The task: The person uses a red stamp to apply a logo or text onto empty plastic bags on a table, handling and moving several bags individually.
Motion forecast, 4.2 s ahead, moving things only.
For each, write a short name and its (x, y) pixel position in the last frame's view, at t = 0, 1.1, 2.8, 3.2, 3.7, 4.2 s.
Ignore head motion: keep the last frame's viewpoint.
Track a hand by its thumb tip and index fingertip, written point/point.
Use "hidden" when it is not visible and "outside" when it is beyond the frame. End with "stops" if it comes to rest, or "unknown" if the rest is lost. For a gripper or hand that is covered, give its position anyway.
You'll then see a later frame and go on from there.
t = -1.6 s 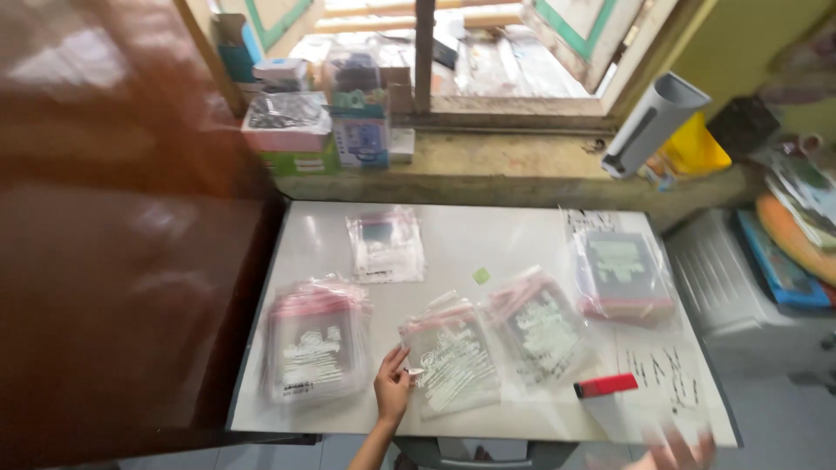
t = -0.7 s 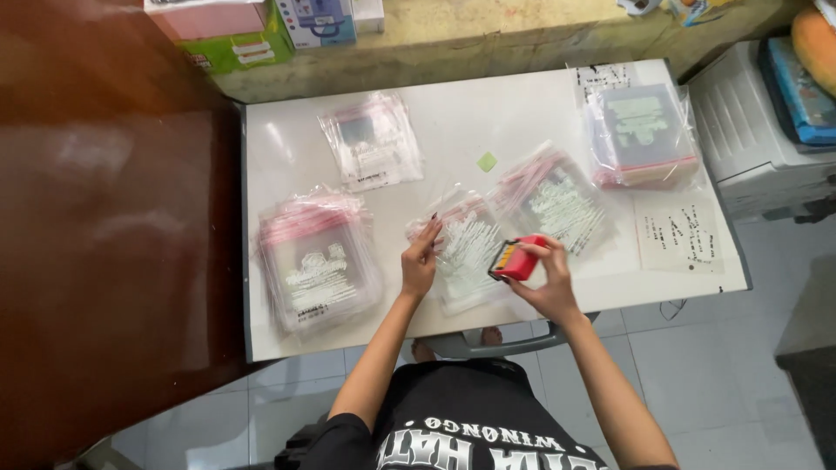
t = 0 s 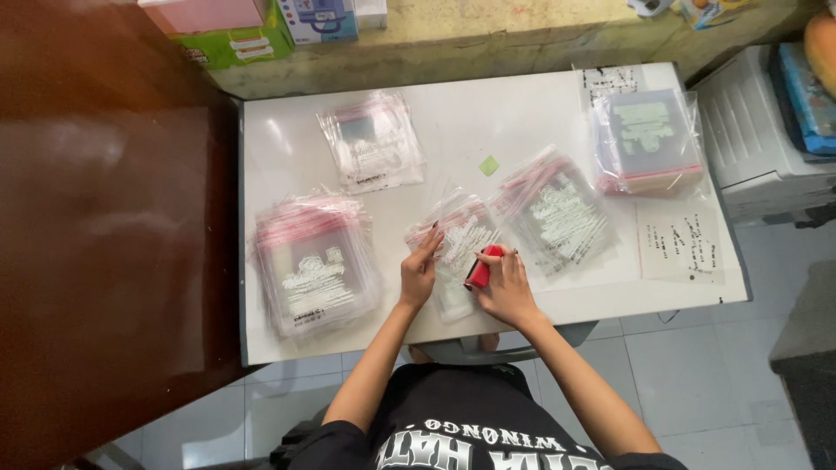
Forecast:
red self-inking stamp: (483, 268) (679, 261) (625, 272) stops
stack of clear printed plastic bags: (558, 214) (558, 214) (558, 214) (538, 220) stops
clear printed plastic bag: (464, 251) (563, 206) hidden hidden hidden hidden
left hand: (429, 259)/(441, 234) (541, 221)/(551, 196) (768, 417)/(779, 317) (524, 279)/(510, 248) (524, 272)/(514, 244) (516, 268)/(506, 232)
right hand: (473, 286)/(483, 251) (660, 276)/(694, 250) (572, 216)/(607, 223) (557, 225)/(608, 197) (564, 216)/(581, 223) (562, 209)/(567, 213)

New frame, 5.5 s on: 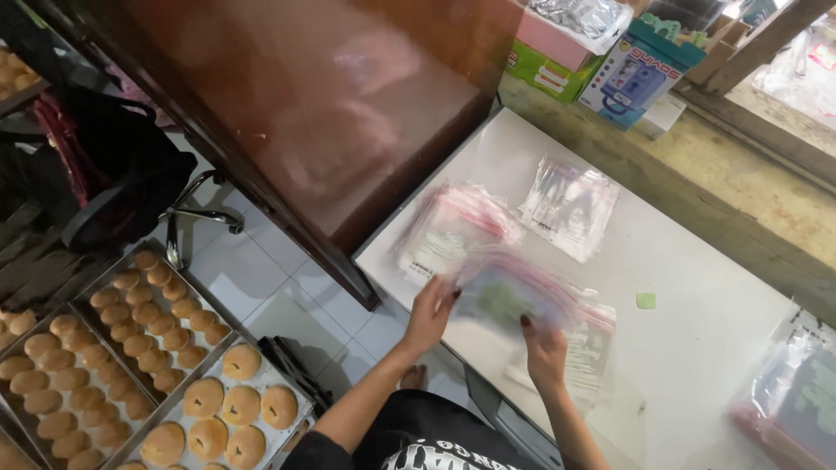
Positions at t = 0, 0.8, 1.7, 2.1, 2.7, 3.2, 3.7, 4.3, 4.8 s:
red self-inking stamp: outside outside outside outside outside outside outside outside (628, 385)
stack of clear printed plastic bags: (509, 296) (456, 234) (460, 243) stops
left hand: (452, 295)/(454, 284) (426, 217)/(427, 208) (464, 295)/(475, 277) (520, 359)/(538, 343) (530, 336)/(542, 309) (527, 330)/(537, 307) (529, 323)/(535, 300) (536, 327)/(549, 306) (550, 333)/(543, 304)
right hand: (525, 324)/(525, 318) (479, 235)/(493, 229) (538, 386)/(565, 368) outside outside outside outside outside (607, 388)/(647, 366)

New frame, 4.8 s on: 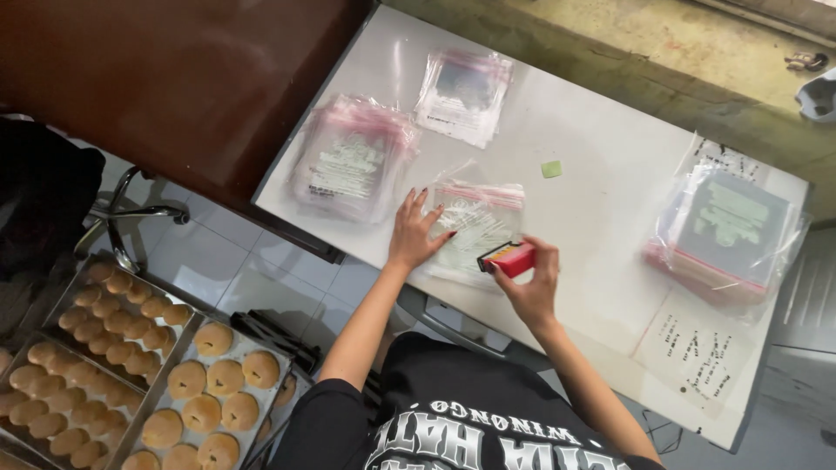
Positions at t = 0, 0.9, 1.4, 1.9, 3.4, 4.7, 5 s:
red self-inking stamp: (508, 258) (525, 254) (640, 363) (581, 316) (663, 365) (457, 265) (506, 286)
clear printed plastic bag: (475, 232) (466, 231) (575, 281) (583, 269) hidden hidden hidden
clear printed plastic bag: hidden hidden (475, 238) (475, 238) (597, 273) (586, 278) (586, 278)
left hand: (452, 233)/(441, 208) (440, 232)/(440, 213) (566, 289)/(572, 267) (493, 225)/(508, 202) (583, 253)/(593, 246) (460, 222)/(468, 208) (460, 218)/(462, 213)
right hand: (494, 267)/(524, 238) (520, 260)/(542, 248) (636, 363)/(666, 371) (574, 321)/(602, 312) (656, 361)/(688, 375) (434, 268)/(460, 255) (500, 288)/(528, 281)

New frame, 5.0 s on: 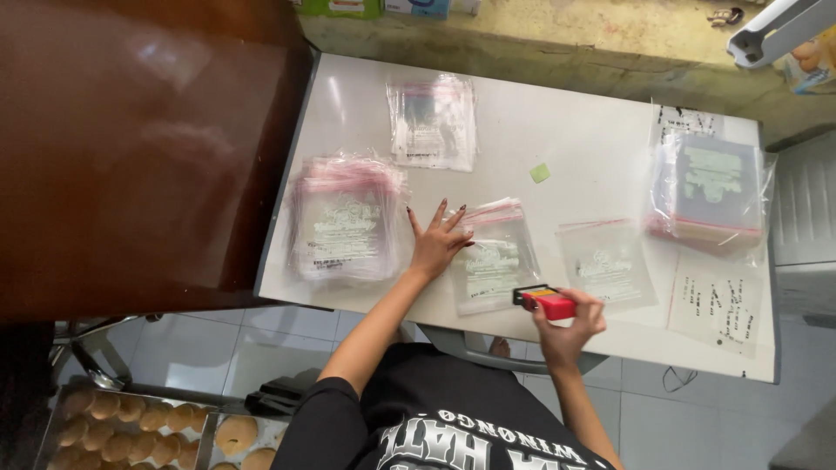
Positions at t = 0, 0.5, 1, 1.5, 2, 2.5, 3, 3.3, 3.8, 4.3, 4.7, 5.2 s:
red self-inking stamp: (545, 303) (579, 302) (659, 265) (635, 267) (498, 288) (490, 290) (534, 277) (586, 266) (639, 279) (540, 282) (527, 258) (505, 277)
clear printed plastic bag: (494, 258) (511, 262) (616, 255) (607, 260) (607, 260) (607, 260) (607, 260) hidden hidden hidden hidden hidden
clear printed plastic bag: hidden hidden (496, 256) (496, 256) (492, 250) (493, 250) (494, 255) (573, 249) (605, 265) (611, 262) stops
left hand: (470, 244)/(470, 238) (510, 254)/(518, 240) (467, 239)/(471, 219) (468, 244)/(465, 235) (459, 238)/(454, 231) (460, 239)/(455, 231) (463, 242)/(461, 234) (463, 242)/(451, 215) (468, 246)/(463, 231) (469, 240)/(466, 230) (471, 246)/(468, 225) (448, 241)/(446, 235)
right hand: (537, 305)/(562, 290) (588, 305)/(578, 273) (665, 258)/(653, 238) (624, 273)/(636, 252) (478, 298)/(497, 276) (476, 297)/(496, 278) (537, 271)/(529, 250) (592, 263)/(584, 242) (643, 269)/(636, 258) (537, 288)/(550, 262) (537, 254)/(525, 236) (492, 289)/(509, 259)

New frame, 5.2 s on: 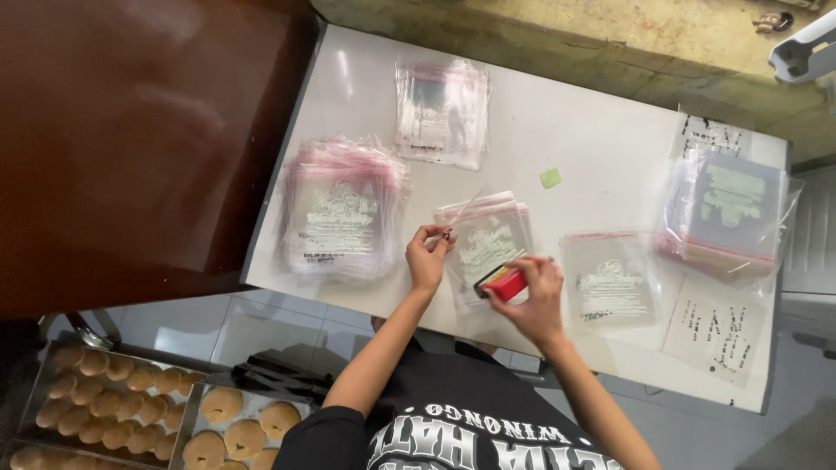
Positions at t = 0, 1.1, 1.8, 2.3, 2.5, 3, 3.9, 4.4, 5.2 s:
red self-inking stamp: (502, 283) (577, 274) (577, 263) (628, 278) (626, 277) (560, 284) (523, 280) (522, 285) (531, 312)
clear printed plastic bag: (487, 251) (493, 251) (540, 264) (598, 274) (607, 276) stops
left hand: (445, 235)/(445, 230) (458, 229)/(457, 223) (470, 235)/(473, 222) (453, 241)/(456, 216) (456, 241)/(457, 226) (467, 242)/(468, 229) (458, 242)/(443, 207) (453, 240)/(444, 245) (446, 235)/(458, 220)
right hand: (487, 294)/(508, 265) (605, 276)/(575, 249) (593, 257)/(579, 237) (629, 274)/(636, 263) (621, 274)/(638, 262) (552, 288)/(577, 264) (532, 281)/(531, 255) (525, 288)/(537, 265) (537, 318)/(550, 296)

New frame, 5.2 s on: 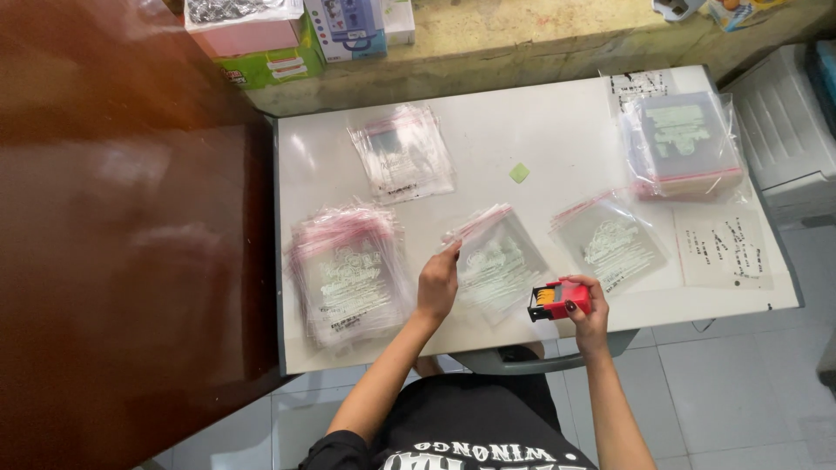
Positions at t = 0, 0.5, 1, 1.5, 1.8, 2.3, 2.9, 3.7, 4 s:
red self-inking stamp: (560, 300) (575, 287) (513, 286) (525, 277) (592, 265) (690, 243) (661, 258) (542, 267) (550, 263)
clear printed plastic bag: (496, 265) (493, 265) (484, 257) (486, 262) (498, 256) (615, 230) (606, 239) stops
clear printed plastic bag: hidden hidden hidden hidden hidden (505, 254) (501, 253) (493, 264) (492, 265)
left hand: (454, 262)/(459, 245) (446, 263)/(448, 256) (443, 264)/(445, 262) (445, 261)/(444, 259) (455, 257)/(455, 255) (492, 246)/(490, 226) (487, 256)/(477, 251) (460, 259)/(450, 257) (458, 254)/(448, 254)
right hand: (568, 303)/(571, 279) (596, 292)/(590, 267) (505, 302)/(512, 268) (518, 287)/(530, 260) (623, 263)/(600, 236) (716, 240)/(705, 220) (662, 263)/(673, 238) (539, 274)/(542, 243) (544, 274)/(552, 241)

